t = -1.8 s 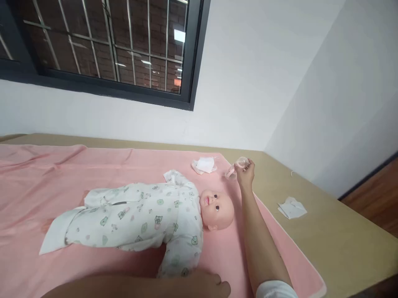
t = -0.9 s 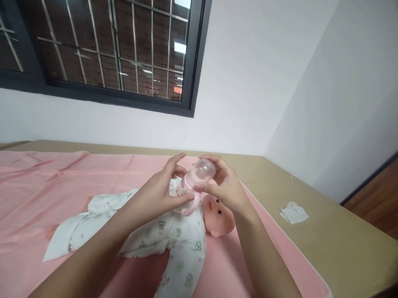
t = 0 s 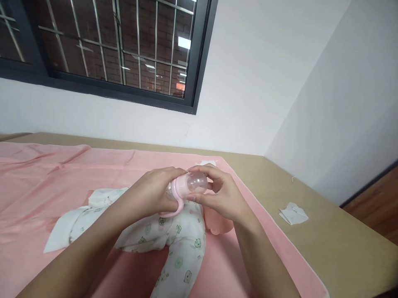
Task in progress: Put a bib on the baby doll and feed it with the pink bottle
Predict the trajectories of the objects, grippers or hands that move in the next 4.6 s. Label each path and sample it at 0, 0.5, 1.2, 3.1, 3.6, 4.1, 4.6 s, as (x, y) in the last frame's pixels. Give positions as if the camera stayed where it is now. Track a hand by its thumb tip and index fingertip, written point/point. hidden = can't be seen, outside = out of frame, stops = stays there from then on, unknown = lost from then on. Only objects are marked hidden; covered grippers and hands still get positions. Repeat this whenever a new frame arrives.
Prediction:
pink baby bottle: (175, 190) (176, 193) (166, 174) (143, 165) (144, 168) (149, 167) (149, 167)
clear bottle cap: (197, 182) (198, 187) (223, 160) (229, 185) stops
left hand: (169, 200)/(184, 189) (168, 201)/(181, 193) (165, 183)/(175, 170) (148, 170)/(145, 165) (148, 169)/(143, 159) (146, 162)/(133, 145) (199, 178)/(197, 177)
right hand: (185, 197)/(187, 172) (186, 203)/(186, 176) (216, 163)/(222, 145) (235, 177)/(240, 179) (237, 179)/(239, 180) stops

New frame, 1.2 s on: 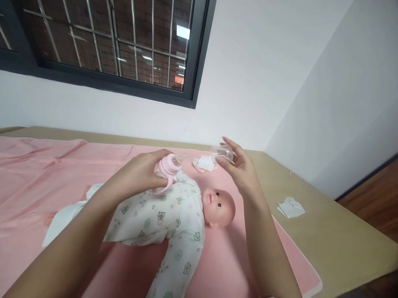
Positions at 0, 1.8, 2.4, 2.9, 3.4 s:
pink baby bottle: (165, 169) (142, 160) (142, 163) (148, 161) (148, 161)
clear bottle cap: (223, 155) (228, 180) stops
left hand: (164, 178)/(174, 164) (147, 165)/(144, 160) (147, 163)/(141, 154) (144, 156)/(131, 139) (198, 173)/(197, 172)
right hand: (216, 158)/(222, 139) (234, 172)/(239, 174) (236, 174)/(238, 175) stops

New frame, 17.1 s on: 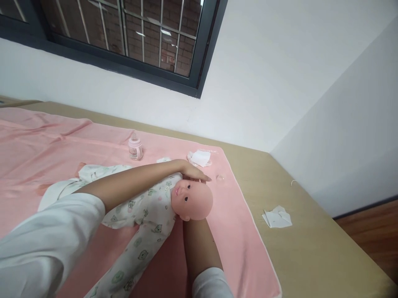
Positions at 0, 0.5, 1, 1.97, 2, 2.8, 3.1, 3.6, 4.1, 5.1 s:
baby doll in white pajamas: hidden hidden (143, 208) (140, 200) stops
white tissue: (200, 157) (200, 157) (200, 157) (200, 157) (200, 157) (204, 168) (192, 172) (183, 176) (183, 173) (177, 198)

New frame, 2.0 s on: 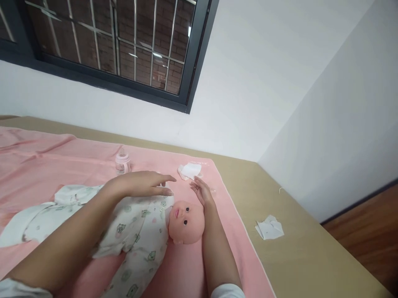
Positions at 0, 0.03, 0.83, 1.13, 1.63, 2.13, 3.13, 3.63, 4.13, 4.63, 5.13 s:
white tissue: (192, 170) (192, 170) (195, 181) (183, 187) (173, 192) (174, 189) (167, 216) (168, 217) (167, 216) (169, 210) (171, 208)
left hand: (172, 190)/(176, 180) (169, 191)/(174, 180) (163, 187)/(170, 175) (170, 186)/(176, 166) (169, 197)/(159, 196) (175, 194)/(174, 196) (167, 210)/(161, 207) (167, 210)/(162, 209) (166, 207)/(162, 210) (165, 202)/(164, 205) (170, 200)/(166, 206)
right hand: (196, 180)/(195, 177) (196, 180)/(195, 177) (199, 173)/(199, 170) (185, 178)/(179, 173) (182, 179)/(178, 170) (176, 179)/(182, 157) (194, 184)/(193, 180) (196, 185)/(193, 183) stops

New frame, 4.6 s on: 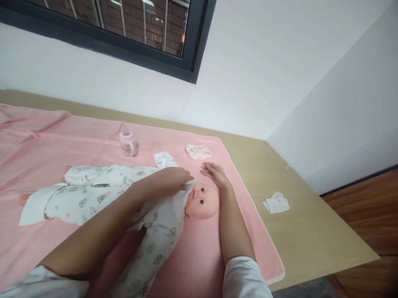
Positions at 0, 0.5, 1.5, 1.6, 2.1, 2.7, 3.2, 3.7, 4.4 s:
left hand: (180, 184)/(179, 187) (185, 181)/(181, 187) (185, 183)/(185, 192) (180, 185)/(183, 195) (177, 187)/(179, 193) (178, 183)/(179, 188) (182, 185)/(180, 191) (179, 191)/(178, 194) (176, 187)/(175, 193)

